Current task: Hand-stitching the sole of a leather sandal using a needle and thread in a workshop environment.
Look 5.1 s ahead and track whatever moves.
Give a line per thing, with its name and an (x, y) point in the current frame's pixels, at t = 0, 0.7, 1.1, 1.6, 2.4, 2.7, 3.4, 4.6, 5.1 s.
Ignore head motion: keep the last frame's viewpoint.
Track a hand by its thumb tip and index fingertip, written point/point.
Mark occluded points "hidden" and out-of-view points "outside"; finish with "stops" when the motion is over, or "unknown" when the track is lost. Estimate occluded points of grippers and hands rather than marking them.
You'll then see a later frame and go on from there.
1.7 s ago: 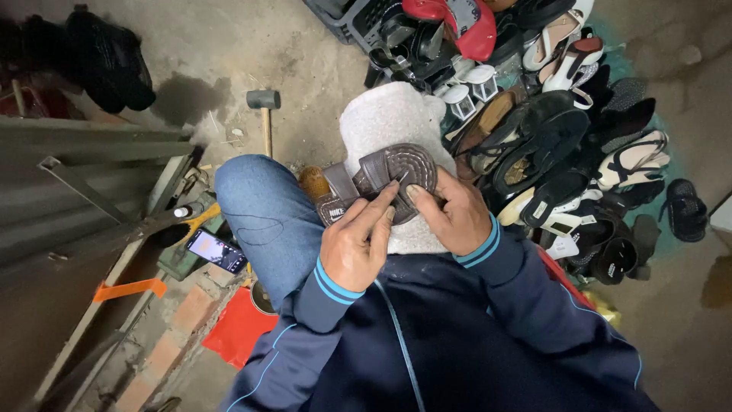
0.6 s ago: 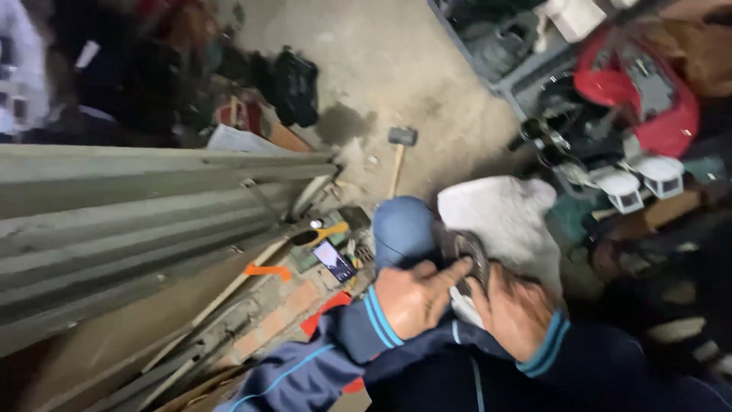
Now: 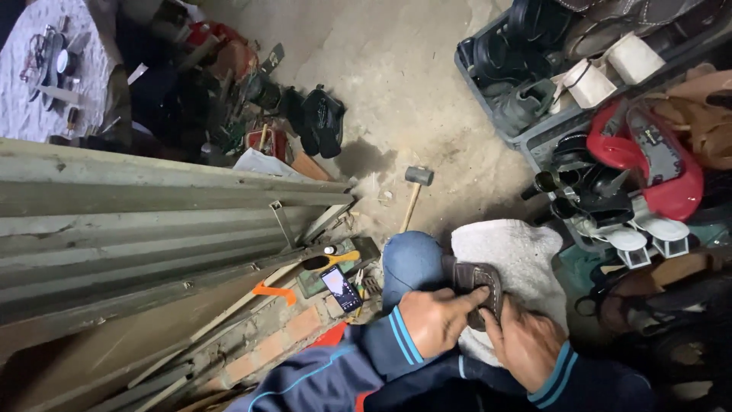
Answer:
brown leather sandal: (477, 286) (475, 284) (475, 284) (475, 287) (452, 303) (458, 304) (459, 301) (464, 305) (456, 305)
left hand: (464, 313)/(486, 290) (459, 307)/(482, 287) (461, 308)/(481, 286) (460, 308)/(473, 308) (437, 310)/(437, 303) (456, 303)/(442, 309) (457, 300)/(441, 307) (460, 302)/(446, 309) (450, 307)/(433, 312)
right hand: (482, 314)/(502, 312) (482, 311)/(504, 309) (482, 310)/(502, 304) (481, 316)/(496, 301) (495, 320)/(494, 315) (519, 320)/(499, 319) (490, 312)/(489, 304) (492, 313)/(481, 274) (482, 313)/(446, 292)

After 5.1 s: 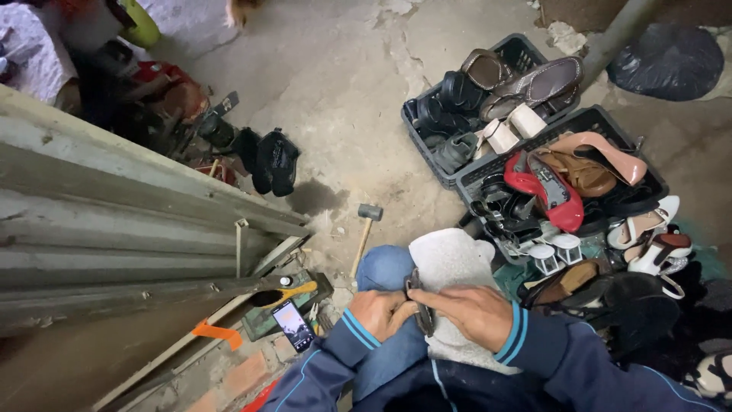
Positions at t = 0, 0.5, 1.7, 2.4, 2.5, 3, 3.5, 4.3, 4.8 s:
brown leather sandal: (421, 303) (416, 305) (415, 296) (433, 295) (438, 293) (442, 297) (448, 293) stops
stitching awl: hidden hidden (397, 308) (419, 301) (428, 297) (433, 339) (419, 289) (452, 298) hidden
dark thread: hidden (378, 287) (383, 290) (377, 291) (378, 293) (379, 294) (366, 296) (369, 300) (373, 291)
left hand: (416, 305)/(399, 316) (374, 315)/(341, 337) (397, 311)/(386, 333) (433, 303)/(424, 273) (438, 294)/(442, 291) (447, 325)/(436, 350) (438, 274)/(434, 280) (443, 287)/(443, 285) (453, 344)/(454, 351)
right hand: (444, 308)/(414, 289) (415, 333)/(389, 297) (410, 303)/(409, 285) (445, 290)/(442, 289) (453, 291)/(449, 290) (463, 293)/(480, 311) (469, 277)/(496, 305) (475, 279)/(500, 305) (476, 278)/(499, 303)

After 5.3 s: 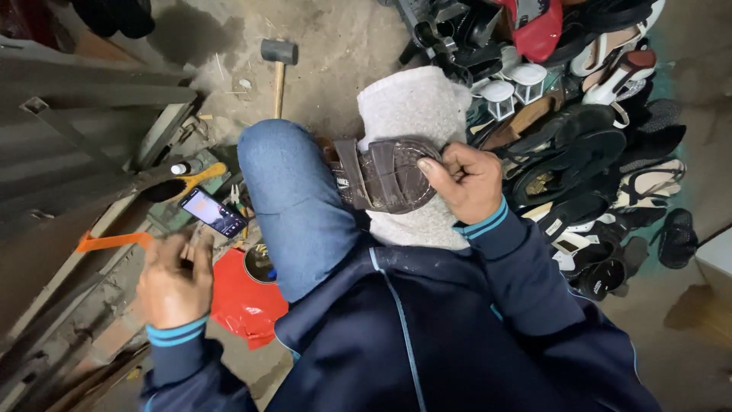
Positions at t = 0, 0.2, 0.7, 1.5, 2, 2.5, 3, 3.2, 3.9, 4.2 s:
brown leather sandal: (383, 175) (381, 174) (399, 176) (410, 177) (406, 180) (405, 181) (403, 175) (404, 171) (398, 160) (401, 156)
stitching awl: hidden hidden hidden hidden hidden hidden hidden hidden (403, 168) (412, 155)
dark thread: (286, 211) (287, 210) (292, 207) (475, 187) hidden hidden hidden hidden hidden hidden
left hand: (210, 236)/(196, 236) (296, 205)/(293, 189) (408, 221)/(428, 203) (427, 209)/(446, 198) (424, 211)/(441, 197) (426, 213)/(441, 202) (422, 199)/(438, 187) (394, 199)/(392, 210) (388, 201)/(398, 176) (397, 184)/(412, 159)
right hand: (423, 161)/(458, 182) (422, 159)/(447, 180) (456, 172)/(488, 191) (506, 164)/(511, 162) (435, 192)/(436, 174) (452, 220)/(460, 173) (447, 203)/(450, 186) (450, 178)/(452, 179) (434, 162)/(443, 177) (435, 160)/(439, 170)

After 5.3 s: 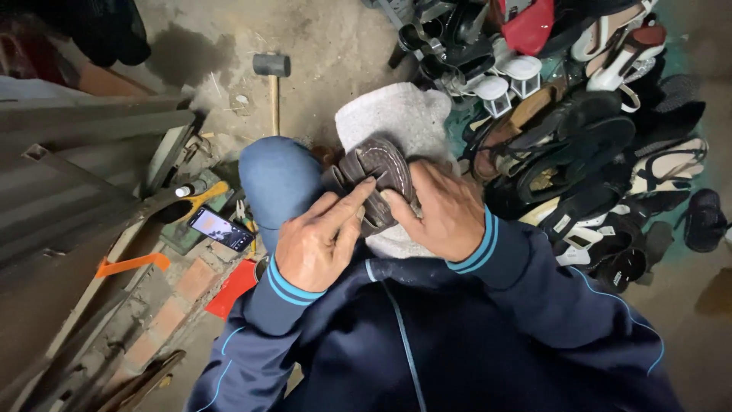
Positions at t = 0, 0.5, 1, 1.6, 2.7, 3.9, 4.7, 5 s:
brown leather sandal: (372, 183) (368, 170) (368, 166) (365, 178) (354, 210) (357, 204) (356, 218) (358, 212)
left hand: (354, 211)/(373, 188) (362, 203)/(386, 174) (358, 199)/(380, 172) (364, 200)/(388, 170) (343, 210)/(352, 187) (353, 190)/(346, 191) (353, 204)/(341, 209) (354, 206)/(340, 189)
right hand: (388, 187)/(409, 187) (383, 184)/(404, 182) (381, 182)/(403, 185) (380, 188)/(403, 186) (366, 205)/(380, 195) (379, 188)/(371, 175) (404, 198)/(342, 194) (411, 189)/(352, 184)

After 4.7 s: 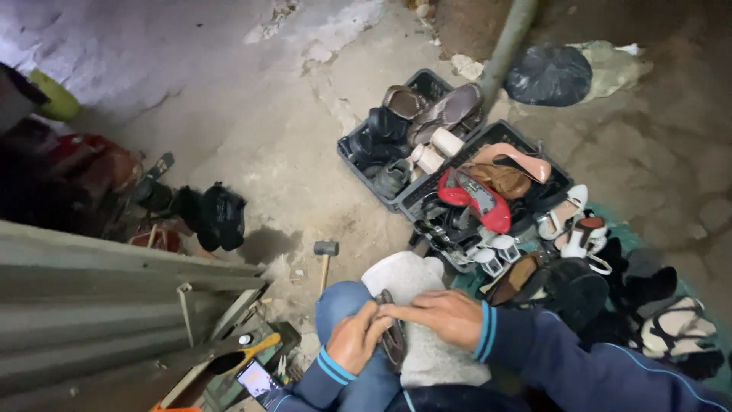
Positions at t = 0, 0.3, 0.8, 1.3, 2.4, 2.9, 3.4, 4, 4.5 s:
brown leather sandal: (391, 330) (392, 327) (389, 324) (384, 323) (380, 319) (381, 320) (402, 311) (407, 311) (412, 306)
stitching awl: hidden hidden hidden hidden (352, 328) (359, 324) (396, 353) (371, 313) (410, 314)
dark thread: hidden hidden hidden hidden (363, 343) (370, 310) (343, 343) (324, 332) (329, 347)
left hand: (388, 319)/(379, 326) (390, 318)/(378, 312) (377, 324)/(346, 335) (350, 341)/(328, 361) (346, 326)/(350, 349) (369, 311)/(371, 307) (407, 338)/(406, 357) (387, 296)/(378, 301) (403, 312)/(406, 294)
right hand: (426, 312)/(382, 304) (431, 312)/(388, 302) (402, 340)/(380, 303) (403, 339)/(389, 284) (371, 308)/(372, 306) (377, 304)/(376, 302) (420, 304)/(427, 306) (429, 292)/(447, 320) (432, 293)/(440, 315)

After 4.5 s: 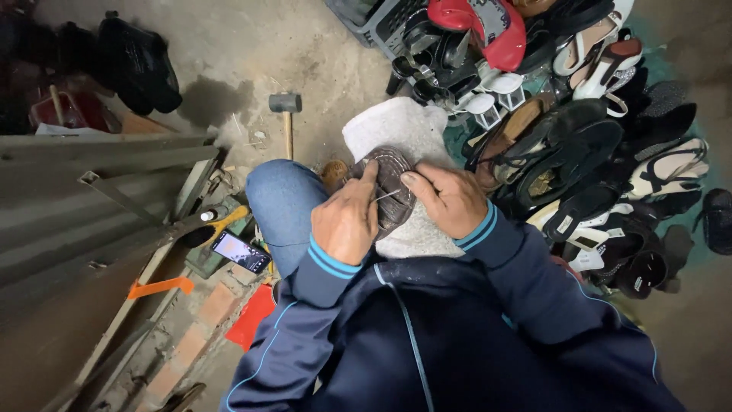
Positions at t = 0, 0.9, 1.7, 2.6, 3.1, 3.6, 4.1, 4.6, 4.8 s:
brown leather sandal: (384, 188) (370, 195) (359, 202) (364, 200) (372, 192) (379, 189) (389, 193) (389, 191) (387, 185)
stitching awl: (382, 197) (243, 276) hidden hidden hidden hidden (308, 221) (390, 181) (388, 175)
dark thread: (286, 243) (319, 219) (304, 225) hidden hidden hidden hidden hidden hidden
left hand: (373, 194)/(377, 172) (255, 270)/(243, 298) (342, 226)/(353, 211) (359, 234)/(371, 203) (371, 229)/(377, 193) (370, 220)/(372, 196) (320, 238)/(302, 205) (381, 209)/(392, 188) (378, 203)/(390, 183)
right hand: (409, 171)/(419, 194) (385, 188)/(401, 177) (417, 185)/(415, 191) (413, 190)/(400, 203) (389, 214)/(420, 209) (402, 198)/(418, 209) (422, 153)/(428, 165) (409, 181)/(427, 188) (405, 180)/(430, 189)

